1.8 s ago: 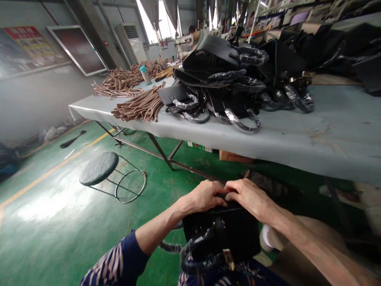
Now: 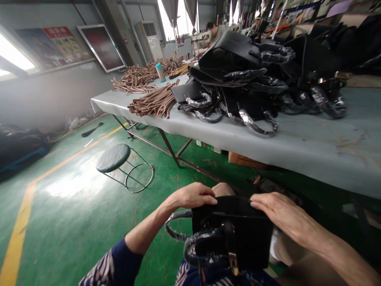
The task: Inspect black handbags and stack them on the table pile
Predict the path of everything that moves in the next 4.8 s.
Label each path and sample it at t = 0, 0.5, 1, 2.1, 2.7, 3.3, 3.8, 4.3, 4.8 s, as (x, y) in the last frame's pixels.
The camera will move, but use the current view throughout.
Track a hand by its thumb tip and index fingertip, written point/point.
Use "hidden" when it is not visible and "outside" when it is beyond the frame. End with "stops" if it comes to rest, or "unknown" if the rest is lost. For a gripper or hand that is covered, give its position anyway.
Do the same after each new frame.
black handbag with wrapped handles: (231, 232) (229, 240) (228, 243) (227, 244) (235, 243) (231, 245) (233, 243) (232, 242) (229, 245)
left hand: (217, 203)/(218, 204) (204, 221)/(206, 229) (204, 223)/(210, 232) (204, 221)/(206, 232) (206, 227)/(211, 235) (207, 223)/(208, 233) (204, 225)/(206, 236) stops
right hand: (252, 200)/(259, 216) (233, 195)/(230, 200) (210, 212)/(210, 219) (214, 209)/(211, 218) (234, 212)/(236, 217) (207, 219)/(215, 219) (226, 211)/(230, 218) (214, 215)/(218, 218) (204, 213)/(217, 220)

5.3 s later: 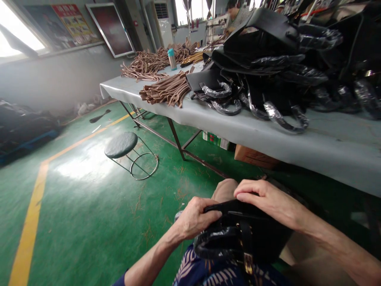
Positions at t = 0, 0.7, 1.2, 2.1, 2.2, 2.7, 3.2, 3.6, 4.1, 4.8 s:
black handbag with wrapped handles: (245, 233) (245, 231) (243, 231) (245, 234) (245, 234) (242, 233) (240, 231) (240, 229) (251, 233) (254, 239)
left hand: (218, 214)/(220, 222) (216, 205)/(218, 220) (220, 200)/(210, 214) (232, 200)/(229, 209) (227, 202)/(230, 207) (246, 200)/(242, 206) (218, 207)/(231, 204) (235, 204)/(226, 213) (267, 260)/(252, 228) (255, 243)/(240, 244)
right hand: (236, 195)/(236, 206) (255, 196)/(257, 204) (254, 195)/(254, 205) (258, 198)/(260, 212) (258, 198)/(262, 214) (256, 198)/(254, 209) (253, 193)/(254, 206) (267, 218)/(256, 207) (264, 219)/(268, 234) (264, 220)/(255, 213)

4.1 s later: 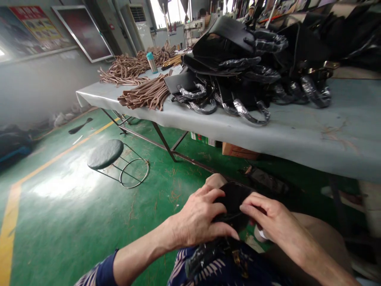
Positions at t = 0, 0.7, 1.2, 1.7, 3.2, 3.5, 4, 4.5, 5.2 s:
black handbag with wrapped handles: (229, 220) (233, 225) (234, 221) (235, 222) (234, 222) (234, 219) (235, 222) (237, 218) (233, 218)
left hand: (240, 241)/(230, 215) (233, 228)/(222, 232) (233, 225)/(223, 231) (233, 223)/(223, 230) (233, 219)/(222, 227) (230, 215)/(220, 223) (231, 218)/(222, 224) (233, 217)/(223, 224) (229, 212)/(220, 221)
right hand: (240, 205)/(245, 218) (241, 206)/(235, 202) (236, 202)/(234, 202) (247, 193)/(241, 198) (238, 200)/(240, 210) (258, 181)/(256, 197) (245, 203)/(242, 210) (247, 202)/(249, 209) (259, 188)/(253, 198)

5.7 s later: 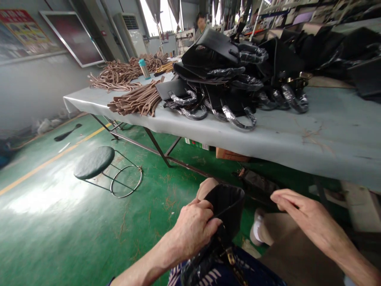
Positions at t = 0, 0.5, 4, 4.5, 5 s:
black handbag with wrapped handles: (224, 222) (226, 221) (361, 79) (345, 87) (345, 87)
black handbag with wrapped handles: (367, 82) (367, 82) hidden hidden (248, 227)
left hand: (220, 219)/(212, 229) (223, 221)/(215, 232) outside/(369, 75) (316, 110)/(328, 125) (198, 193)/(204, 186)
right hand: (274, 199)/(273, 201) (267, 191)/(260, 191) unknown

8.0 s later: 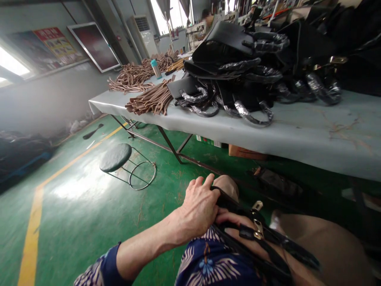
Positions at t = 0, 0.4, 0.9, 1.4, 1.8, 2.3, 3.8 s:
black handbag with wrapped handles: (247, 234) (250, 234) (253, 229) (248, 221) (240, 213) (235, 208) (238, 211)
left hand: (220, 208)/(216, 202) (223, 207)/(216, 210) (221, 203)/(226, 211) (215, 194)/(213, 195) (210, 186)/(208, 188) (209, 181)/(207, 184) (223, 194)/(231, 199)

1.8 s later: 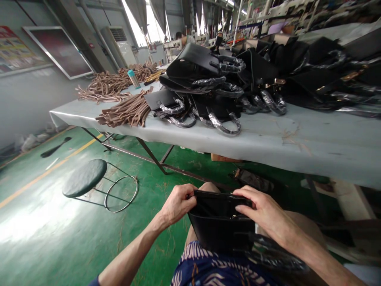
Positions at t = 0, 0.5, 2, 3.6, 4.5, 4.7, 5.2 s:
black handbag with wrapped handles: (221, 224) (216, 220) (220, 221) (216, 223) (213, 219) stops
left hand: (192, 200)/(189, 202) (191, 194)/(189, 197) (205, 207)/(213, 210) (213, 205)/(212, 208) (213, 204)/(211, 206) (213, 203)/(210, 205) (205, 196)/(204, 200)
right hand: (237, 205)/(230, 198) (229, 194)/(224, 188) (238, 194)/(235, 192) (229, 196)/(227, 199) (223, 192)/(216, 193) (222, 192)/(216, 195) (221, 190)/(219, 192)

